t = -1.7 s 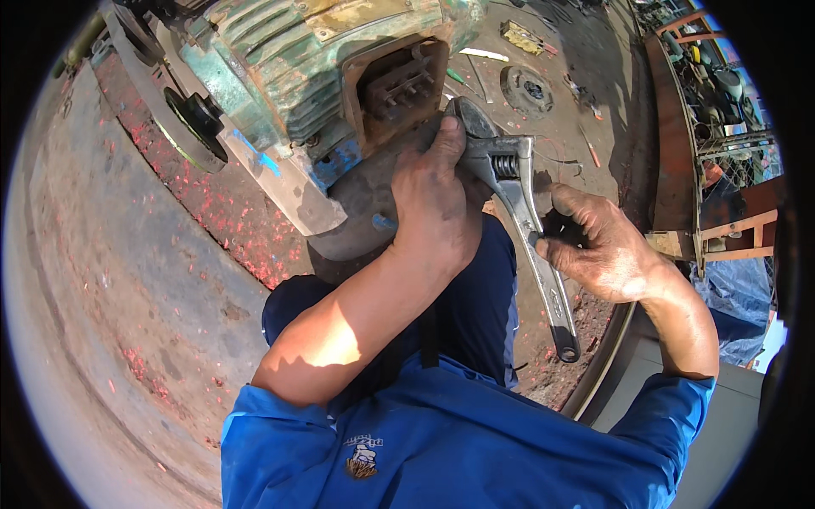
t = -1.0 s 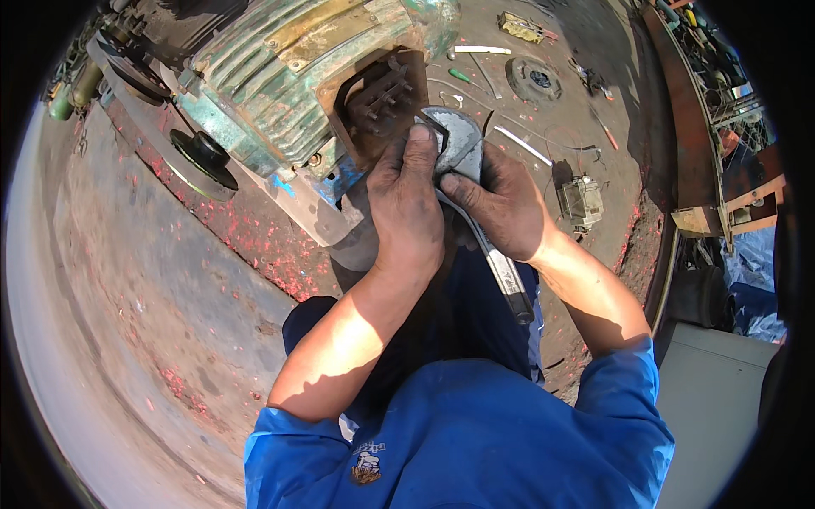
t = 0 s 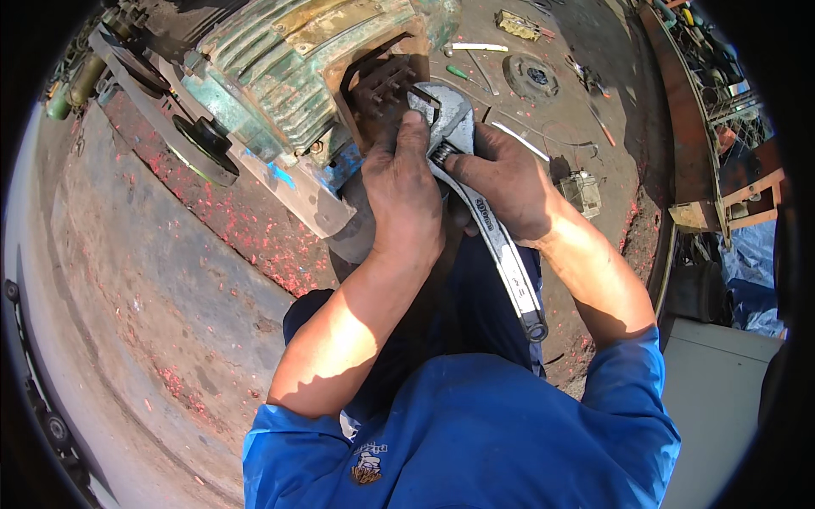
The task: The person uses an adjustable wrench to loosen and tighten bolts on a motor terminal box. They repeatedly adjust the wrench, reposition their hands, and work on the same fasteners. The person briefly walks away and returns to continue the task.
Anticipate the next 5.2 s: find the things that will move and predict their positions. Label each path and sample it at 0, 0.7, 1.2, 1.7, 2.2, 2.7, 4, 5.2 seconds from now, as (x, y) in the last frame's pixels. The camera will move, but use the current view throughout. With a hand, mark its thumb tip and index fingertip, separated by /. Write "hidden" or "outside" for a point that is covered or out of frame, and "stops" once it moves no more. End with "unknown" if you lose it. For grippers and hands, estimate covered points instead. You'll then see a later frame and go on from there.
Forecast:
silver adjustable wrench: (481, 207) (482, 209) (493, 125) (544, 155) (483, 182) (509, 126) (510, 182) (358, 192)
left hand: (411, 116)/(424, 109) (414, 113)/(428, 109) (434, 107)/(463, 105) (443, 133)/(466, 119) (399, 131)/(424, 120) (411, 116)/(442, 111) (466, 137)/(473, 129) (279, 152)/(343, 116)
right hand: (444, 159)/(427, 148) (434, 150)/(431, 145) (511, 146)/(515, 111) (572, 143)/(535, 135) (509, 226)/(501, 184) (559, 174)/(542, 128) (533, 238)/(527, 204) (411, 103)/(427, 92)

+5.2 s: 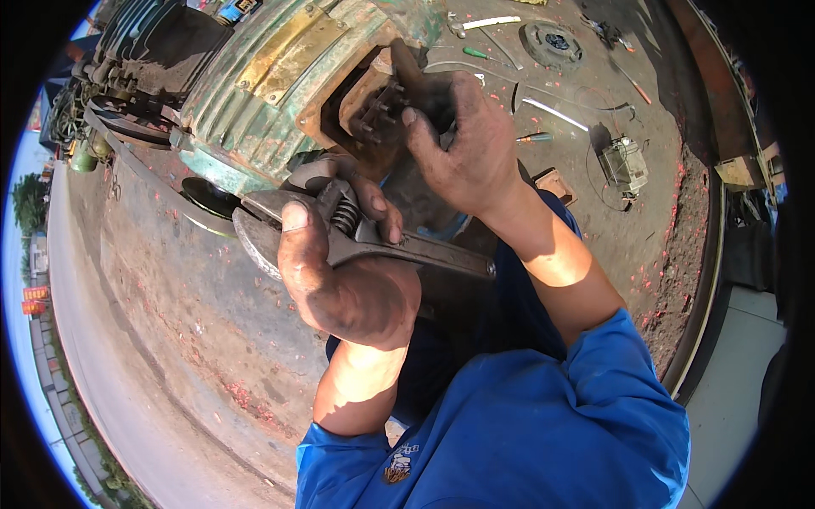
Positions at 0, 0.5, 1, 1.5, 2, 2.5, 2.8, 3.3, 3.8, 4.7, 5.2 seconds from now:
silver adjustable wrench: (357, 242) (367, 241) (374, 238) (378, 236) (386, 237) (389, 238) (386, 238) (379, 241) (376, 240) (387, 239) (390, 238)
left hand: (267, 222)/(325, 163) (268, 223)/(323, 162) (275, 221)/(321, 168) (271, 224)/(325, 163) (288, 221)/(336, 174) (298, 223)/(340, 173) (296, 222)/(336, 171) (291, 221)/(338, 175) (284, 223)/(335, 168) (295, 218)/(343, 172) (303, 220)/(343, 171)

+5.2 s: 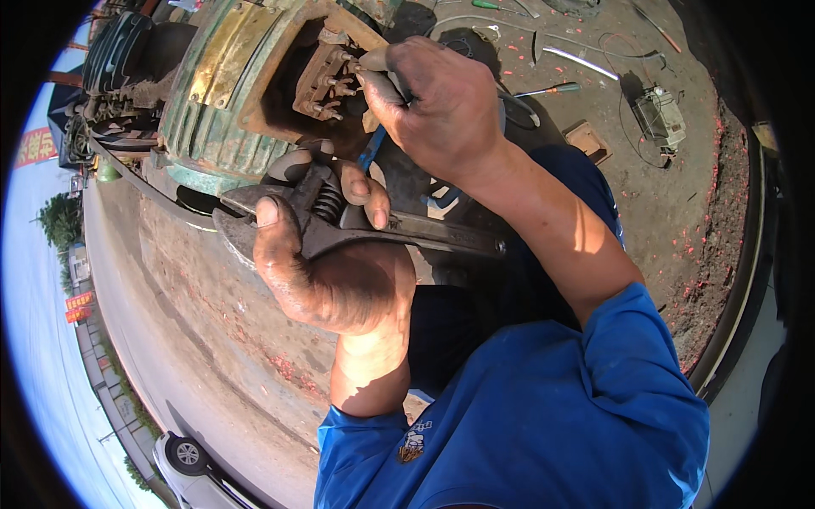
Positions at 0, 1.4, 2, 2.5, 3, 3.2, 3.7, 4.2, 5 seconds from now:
silver adjustable wrench: (349, 224) (350, 232) (326, 241) (315, 243) (326, 237) (325, 239) (323, 234) (419, 210) (470, 134)
left hand: (252, 220)/(290, 161) (257, 212)/(297, 151) (235, 227)/(272, 166) (238, 224)/(268, 165) (238, 220)/(270, 162) (238, 223)/(272, 163) (238, 218)/(281, 162) (478, 195)/(431, 128) (389, 140)/(378, 92)
right hand: (368, 82)/(375, 67) (370, 78)/(376, 65) (356, 101)/(364, 91) (368, 101)/(375, 88) (353, 107)/(362, 86) (353, 107)/(362, 82) (375, 98)/(380, 72) (461, 264)/(452, 182) (458, 138)/(459, 109)

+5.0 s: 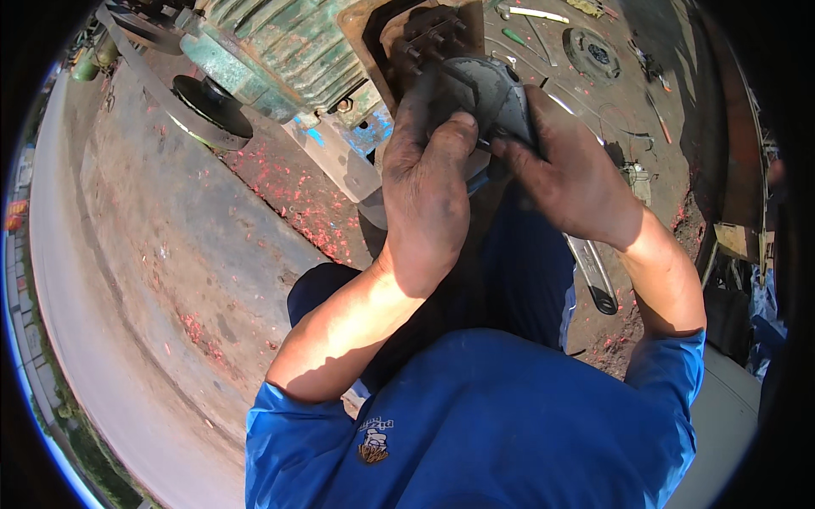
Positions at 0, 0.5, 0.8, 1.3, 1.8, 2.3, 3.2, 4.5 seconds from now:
silver adjustable wrench: (520, 146) (509, 150) (508, 150) (504, 142) (507, 162) (493, 169) (493, 202) (498, 182)
left hand: (459, 119)/(447, 71) (453, 104)/(426, 70) (463, 105)/(412, 65) (461, 119)/(434, 82) (449, 110)/(449, 78) (426, 106)/(458, 101) (402, 104)/(450, 134) (425, 115)/(426, 83)
right hand: (503, 145)/(510, 121) (488, 142)/(497, 125) (490, 148)/(499, 133) (477, 152)/(490, 128) (480, 139)/(463, 95) (456, 130)/(467, 124) (452, 113)/(429, 130) (468, 167)/(466, 138)

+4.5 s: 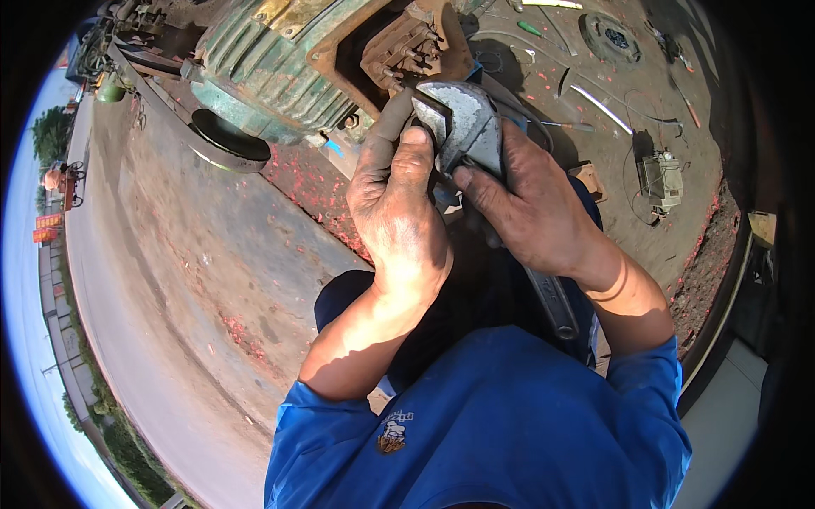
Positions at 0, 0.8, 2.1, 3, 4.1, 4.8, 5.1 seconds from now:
silver adjustable wrench: (494, 185) (479, 199) (472, 191) (475, 192) (526, 227) (537, 217) (539, 212)
left hand: (411, 129)/(415, 95) (425, 163)/(406, 114) (451, 175)/(401, 109) (441, 173)/(412, 113) (466, 134)/(422, 77) (492, 132)/(421, 66) (487, 143)/(450, 86)
right hand: (463, 173)/(463, 143) (436, 154)/(439, 126) (445, 155)/(435, 132) (440, 144)/(430, 135) (498, 188)/(495, 186) (512, 186)/(507, 187) (513, 191)/(507, 179)

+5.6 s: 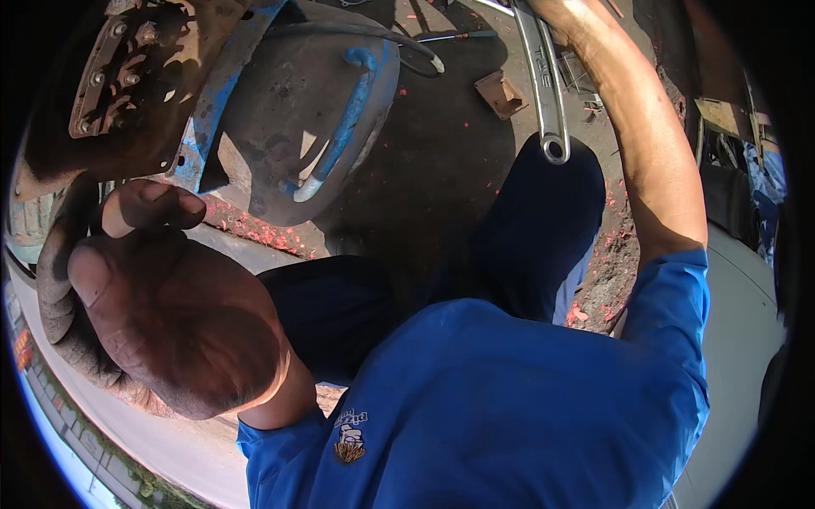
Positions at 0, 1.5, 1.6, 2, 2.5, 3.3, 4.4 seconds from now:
silver adjustable wrench: (537, 64) hidden hidden hidden hidden hidden (573, 109)
left hand: (110, 382)/(73, 236) (507, 179)/(497, 147) (522, 191)/(534, 153) (422, 261)/(365, 250) (421, 331)/(370, 339) (433, 165)/(379, 54) (399, 81)/(390, 79)
right hand: outside (474, 37)/(472, 32) (432, 20)/(434, 7) (161, 76)/(170, 49) (151, 111)/(139, 84) (260, 140)/(228, 125) (689, 349)/(675, 335)

